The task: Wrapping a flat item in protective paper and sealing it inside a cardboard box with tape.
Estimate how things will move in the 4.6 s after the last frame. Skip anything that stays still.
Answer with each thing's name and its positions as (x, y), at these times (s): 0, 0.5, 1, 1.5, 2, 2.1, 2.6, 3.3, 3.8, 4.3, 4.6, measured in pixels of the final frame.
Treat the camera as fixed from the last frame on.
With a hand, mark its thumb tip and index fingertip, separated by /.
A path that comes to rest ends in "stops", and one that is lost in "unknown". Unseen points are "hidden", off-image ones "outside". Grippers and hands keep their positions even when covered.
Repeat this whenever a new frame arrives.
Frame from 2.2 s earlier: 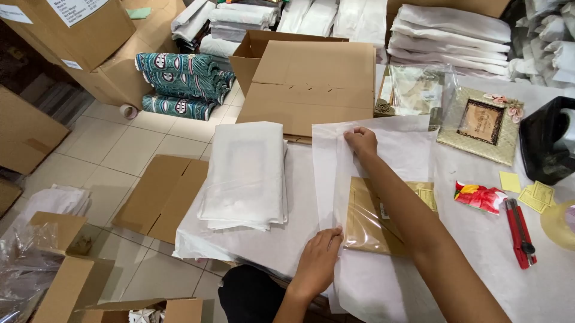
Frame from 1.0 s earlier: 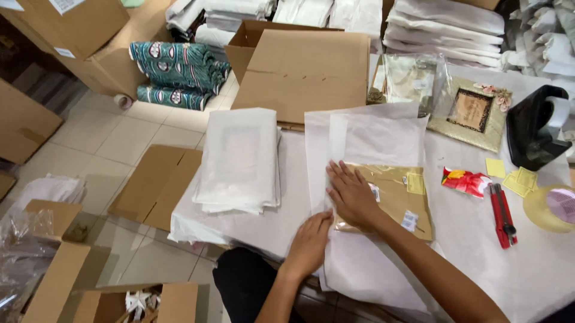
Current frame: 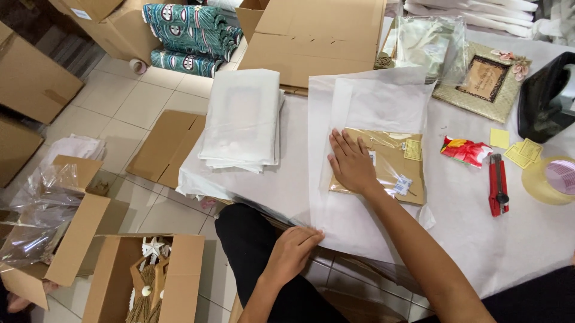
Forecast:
left hand: (313, 242)/(324, 235) (303, 197)/(319, 182) (311, 191)/(326, 178) (312, 191)/(329, 179) (317, 204)/(332, 182) (316, 204)/(332, 182) (321, 208)/(333, 184) (330, 206)/(334, 195) (327, 191)/(315, 191) (324, 176)/(322, 178) (324, 168)/(319, 178)
right hand: (330, 156)/(331, 136) (330, 158)/(329, 140) (344, 162)/(337, 137) (428, 197)/(413, 182) (420, 216)/(407, 185) (420, 219)/(406, 185) (420, 245)/(404, 204) (431, 219)/(412, 205) (428, 196)/(424, 194) (426, 188)/(423, 190) (426, 188)/(425, 190)

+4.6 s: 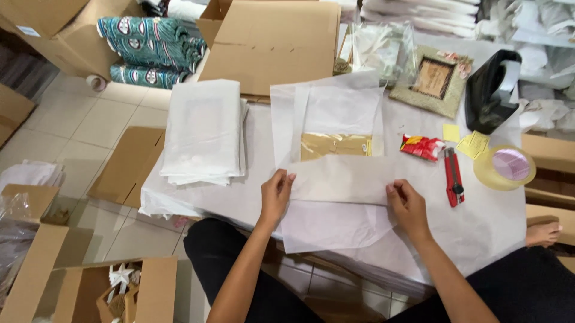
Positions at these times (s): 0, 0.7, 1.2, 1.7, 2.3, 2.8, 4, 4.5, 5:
flat brown frame in clear plastic: (336, 149) (336, 149) (336, 149) (336, 149) (340, 136) (341, 139) (340, 161) stops
left hand: (292, 175)/(288, 185) (293, 166)/(293, 166) (294, 161)/(295, 165) (296, 158)/(296, 157) (293, 157)/(289, 149) (296, 160)/(290, 153) (295, 178)/(298, 175) (302, 181)/(299, 175) (303, 181)/(305, 173)
right hand: (390, 185)/(390, 187) (388, 181)/(388, 183) (388, 182)/(386, 183) (387, 176)/(387, 178) (385, 178)/(387, 178) (379, 178)/(383, 177) (386, 183)/(393, 184) (384, 180)/(386, 180) (384, 180)/(377, 170)

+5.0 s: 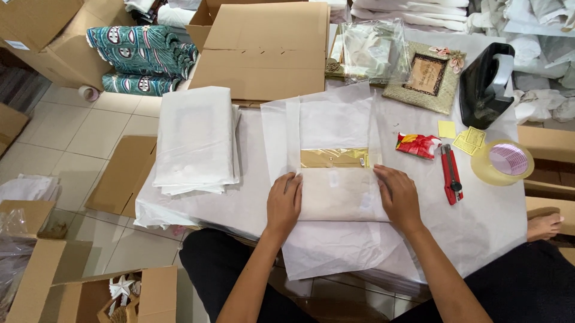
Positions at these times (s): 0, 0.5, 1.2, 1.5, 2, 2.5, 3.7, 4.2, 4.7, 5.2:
white wrapping paper sheet: (334, 170) (335, 171) (333, 172) (333, 171) (334, 171) (335, 171) (336, 174) (337, 184) stops
left hand: (299, 185)/(301, 177) (299, 182)/(298, 174) (295, 178)/(296, 174) (294, 172)/(294, 165) (295, 167)/(297, 151) (297, 167)/(292, 148) (300, 164)/(286, 134) (297, 167)/(297, 163) (294, 169)/(288, 162) (336, 201)/(316, 193)
right hand: (381, 180)/(374, 171) (373, 176)/(376, 168) (376, 175)/(376, 170) (375, 174)/(376, 158) (370, 175)/(373, 148) (370, 176)/(372, 148) (372, 173)/(389, 130) (380, 172)/(373, 169) (375, 179)/(369, 175) (379, 181)/(369, 174)

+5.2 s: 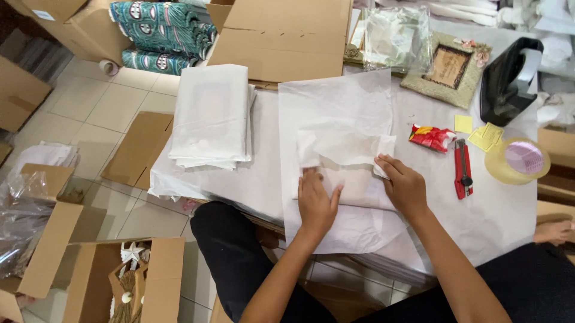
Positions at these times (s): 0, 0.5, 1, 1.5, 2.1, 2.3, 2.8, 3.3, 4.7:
left hand: (340, 185)/(321, 176) (373, 181)/(339, 173) (371, 182)/(340, 182) (366, 183)/(340, 183) (342, 188)/(338, 180) (338, 194)/(336, 186) (348, 202)/(337, 183) (338, 191)/(323, 175) (308, 186)/(300, 176)
right hand: (386, 170)/(376, 163) (395, 175)/(380, 165) (392, 181)/(378, 173) (376, 191)/(379, 180) (360, 178)/(357, 163) (363, 181)/(360, 162) (356, 181)/(358, 186) (348, 182)/(350, 180) (347, 190)/(338, 172)

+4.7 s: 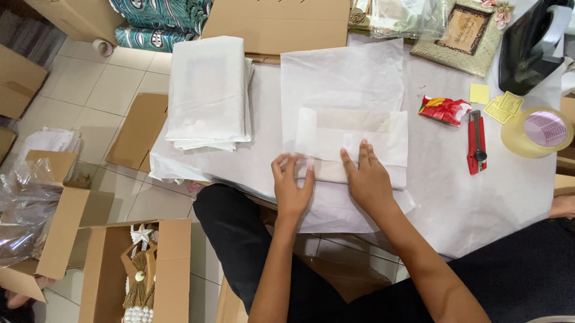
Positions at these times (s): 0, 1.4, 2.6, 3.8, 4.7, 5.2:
roll of clear packing tape: (538, 132) (538, 132) (538, 132) (538, 132) (514, 126) (504, 123)
left hand: (312, 167)/(304, 157) (350, 182)/(355, 161) (360, 198)/(354, 166) (367, 203)/(349, 169) (364, 201)/(347, 168) (361, 199)/(348, 170)
right hand: (354, 170)/(343, 151) (353, 182)/(349, 164) (571, 55)/outside (550, 70)/(558, 78) (546, 90)/(547, 87) (541, 88)/(533, 96)

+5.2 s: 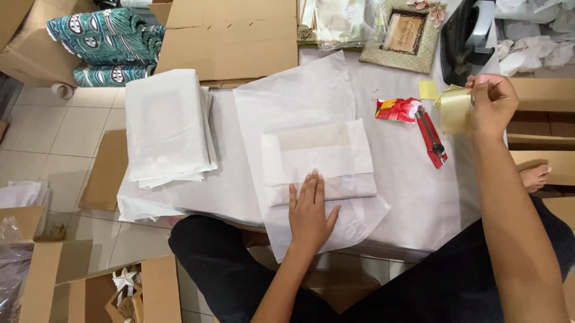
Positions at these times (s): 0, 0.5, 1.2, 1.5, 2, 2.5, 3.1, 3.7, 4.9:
white wrapping paper sheet: (318, 162) (315, 163) (318, 159) (318, 161) (320, 162) (319, 162) (318, 160) (320, 164) (184, 100)
roll of clear packing tape: (456, 111) (426, 118) stops
left hand: (339, 204)/(321, 177) (334, 205)/(319, 178) (330, 204)/(316, 177) (331, 201)/(312, 177) (329, 202)/(311, 179) (329, 201)/(313, 178) (331, 198)/(316, 175) (332, 197)/(318, 177) (122, 98)/(147, 118)
right hand: (480, 75)/(476, 83) (483, 74)/(478, 83) (325, 165)/(323, 164) (326, 173)/(323, 157) (322, 178)/(328, 169) (320, 177)/(332, 173) (351, 189)/(364, 195) (381, 179)/(384, 184) (372, 182)/(381, 195)

